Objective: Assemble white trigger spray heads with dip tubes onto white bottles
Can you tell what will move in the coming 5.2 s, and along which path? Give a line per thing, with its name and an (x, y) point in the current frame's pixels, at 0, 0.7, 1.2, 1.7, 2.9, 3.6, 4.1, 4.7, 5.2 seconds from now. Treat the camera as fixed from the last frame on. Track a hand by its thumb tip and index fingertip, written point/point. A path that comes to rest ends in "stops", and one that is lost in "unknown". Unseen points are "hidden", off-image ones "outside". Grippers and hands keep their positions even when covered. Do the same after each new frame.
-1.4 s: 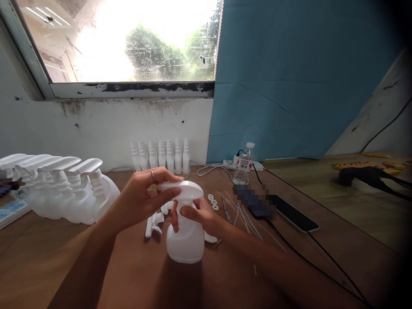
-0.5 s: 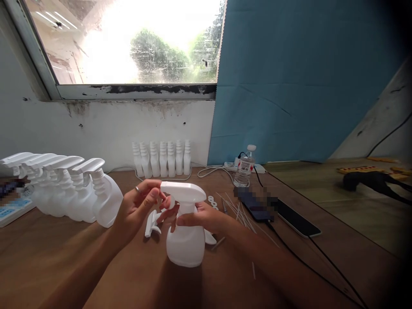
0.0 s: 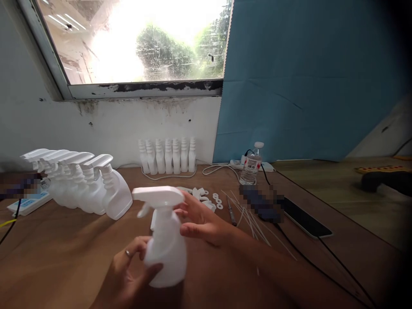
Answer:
white spray bottle with trigger head: (165, 244) (121, 198) (118, 195) stops
white trigger spray head: (212, 230) (213, 229) (213, 229) (211, 230) (193, 239) (199, 244) (194, 240) stops
small white gasket ring: hidden hidden hidden hidden hidden hidden (214, 209) (198, 236) (198, 237)
left hand: (158, 264)/(144, 267) (121, 212)/(113, 207) (117, 207)/(109, 206) (116, 206)/(105, 209) (207, 257)/(202, 231) (197, 248)/(202, 242) (196, 247)/(196, 229) (196, 246)/(195, 237) (197, 246)/(197, 239)
right hand: (182, 233)/(167, 194) (215, 216)/(211, 207) (214, 216)/(211, 208) (217, 219)/(210, 217) (203, 250)/(196, 248) (216, 211)/(208, 208) (216, 210)/(215, 212) (208, 242)/(199, 241) (207, 241)/(195, 235)

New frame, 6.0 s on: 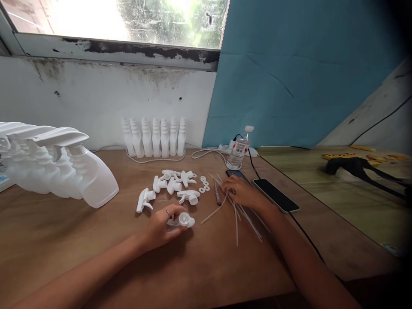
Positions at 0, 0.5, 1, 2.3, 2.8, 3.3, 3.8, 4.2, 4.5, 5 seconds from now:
white trigger spray head: (182, 221) (183, 221) (182, 220) (181, 221) (176, 229) (180, 225) (215, 181) (240, 163) (241, 163) (250, 161)
white plastic bottle: (128, 137) (128, 137) (128, 137) (128, 137) (128, 135) (126, 135) (146, 133) (159, 167) (156, 167) (167, 178)
thin plastic dip tube: hidden (230, 196) (211, 188) (182, 173) (172, 187) (166, 179) (195, 142) (206, 145) (205, 151) (219, 168)
left hand: (184, 228)/(185, 213) (184, 228)/(186, 215) (185, 228)/(188, 217) (185, 228)/(188, 216) (132, 146)/(130, 143) (136, 153)/(134, 147) (140, 157)/(142, 151) (141, 191)/(146, 189) (140, 191)/(146, 188) (144, 197)/(150, 197)
right hand: (229, 189)/(224, 192) (225, 183)/(223, 186) (194, 210)/(193, 208) (186, 214)/(190, 220) (186, 224)/(184, 225) (183, 232)/(183, 221) (214, 184)/(218, 175) (242, 167)/(243, 158) (242, 167)/(243, 159) (250, 167)/(249, 160)

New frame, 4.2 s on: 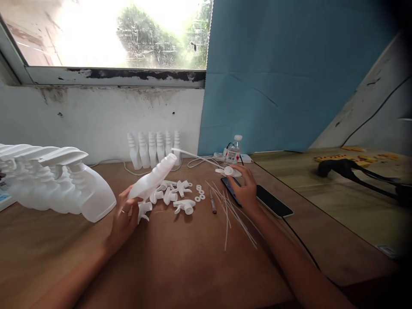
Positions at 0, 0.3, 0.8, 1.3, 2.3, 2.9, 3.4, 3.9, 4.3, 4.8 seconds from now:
white trigger spray head: (229, 172) (230, 172) (238, 170) (224, 162) (167, 177) (166, 170) (164, 176) (164, 177) (164, 179) (166, 183)
white plastic bottle: (152, 179) (149, 180) (158, 190) (175, 215) (172, 221) (172, 219) (153, 221) (153, 224) (147, 219) (146, 220)
thin plastic dip tube: (196, 156) (197, 162) (210, 178) (219, 184) hidden hidden hidden hidden hidden hidden
left hand: (137, 203)/(141, 201) (135, 203)/(141, 201) (139, 210)/(145, 209) (155, 226)/(161, 227) (165, 232)/(165, 212) (165, 231)/(164, 213) (150, 210)/(149, 188) (158, 171)/(162, 169) (157, 174)/(160, 172) (158, 177)/(162, 175)
right hand: (231, 175)/(230, 167) (231, 176)/(231, 168) (239, 175)/(236, 169) (225, 173)/(222, 177) (190, 180)/(187, 186) (173, 177)/(172, 175) (170, 184)/(174, 183) (168, 190)/(156, 192) (172, 191)/(153, 202) (164, 201)/(158, 209)

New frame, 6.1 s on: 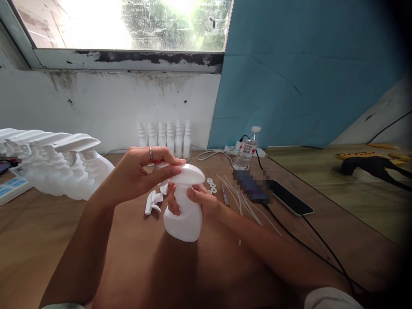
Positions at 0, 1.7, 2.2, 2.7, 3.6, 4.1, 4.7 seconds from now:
white plastic bottle: (183, 216) hidden hidden (37, 203) stops
white trigger spray head: (153, 202) (153, 202) (153, 202) (153, 202) (153, 202) (155, 205) (189, 208)
small white gasket ring: hidden hidden hidden hidden hidden (215, 190) (194, 203)
right hand: (189, 190)/(171, 192) (182, 240)/(169, 224) (185, 248)/(175, 251) (183, 248)/(175, 251) (204, 198)/(201, 200) (210, 189)/(210, 191) (199, 204)/(196, 206)

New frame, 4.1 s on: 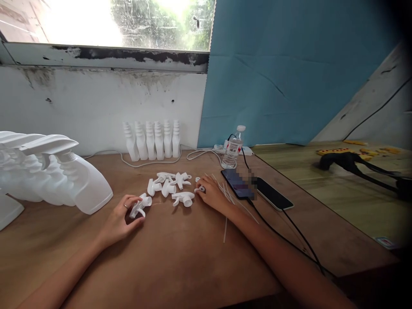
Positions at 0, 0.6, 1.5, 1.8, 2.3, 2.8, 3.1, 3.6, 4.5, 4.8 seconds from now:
white trigger spray head: (140, 206) (175, 208) (177, 210) (177, 210) (176, 212) (177, 210) (177, 212) (173, 217) stops
thin plastic dip tube: hidden hidden hidden hidden hidden hidden (230, 209) (214, 200) (207, 172) (201, 178)
small white gasket ring: (202, 189) (179, 202) hidden hidden hidden hidden hidden hidden (176, 212) (176, 212)
left hand: (142, 216)/(143, 202) (171, 212)/(174, 206) (170, 214)/(178, 210) (169, 214)/(178, 210) (168, 215)/(177, 209) (169, 214)/(175, 207) (169, 214)/(176, 205) (173, 224)/(180, 211) (175, 222)/(179, 207) (176, 223)/(181, 208)
right hand: (198, 188)/(197, 190) (184, 203)/(181, 206) (195, 196)/(187, 199) (188, 207)/(176, 211) (186, 211)/(170, 208) (223, 196)/(235, 203) (227, 202)/(233, 207) (207, 187)/(211, 190) (203, 179)/(205, 176) (199, 182)/(201, 180)

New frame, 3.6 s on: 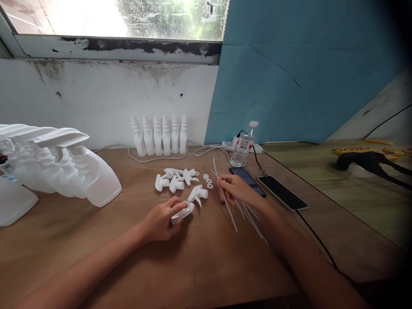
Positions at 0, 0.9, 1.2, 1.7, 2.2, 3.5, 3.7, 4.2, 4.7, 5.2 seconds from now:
white trigger spray head: (182, 213) (183, 211) (183, 211) (185, 211) (184, 212) (181, 206) (186, 195) (216, 176) (232, 170) (252, 166)
thin plastic dip tube: (225, 197) (220, 169) (213, 174) (209, 171) (200, 174) (179, 174) (162, 147) (188, 144) (189, 154) (210, 150)
white plastic bottle: (138, 137) (138, 137) (138, 137) (138, 137) (138, 137) (138, 137) (138, 137) (138, 135) (144, 139) (155, 159)
left hand: (182, 220)/(190, 207) (184, 218)/(188, 203) (185, 219)/(190, 204) (187, 218)/(190, 206) (188, 218)/(191, 209) (184, 211)/(184, 203) (187, 195)/(187, 190) (145, 146)/(133, 142) (140, 155)/(135, 146) (143, 171)/(142, 159)
right hand: (217, 184)/(221, 187) (215, 175)/(217, 173) (211, 179)/(213, 177) (197, 193)/(195, 193) (187, 202)/(190, 209) (193, 203)/(189, 187) (194, 204)/(190, 187) (220, 176)/(219, 173) (238, 165)/(233, 162) (255, 159)/(251, 159)

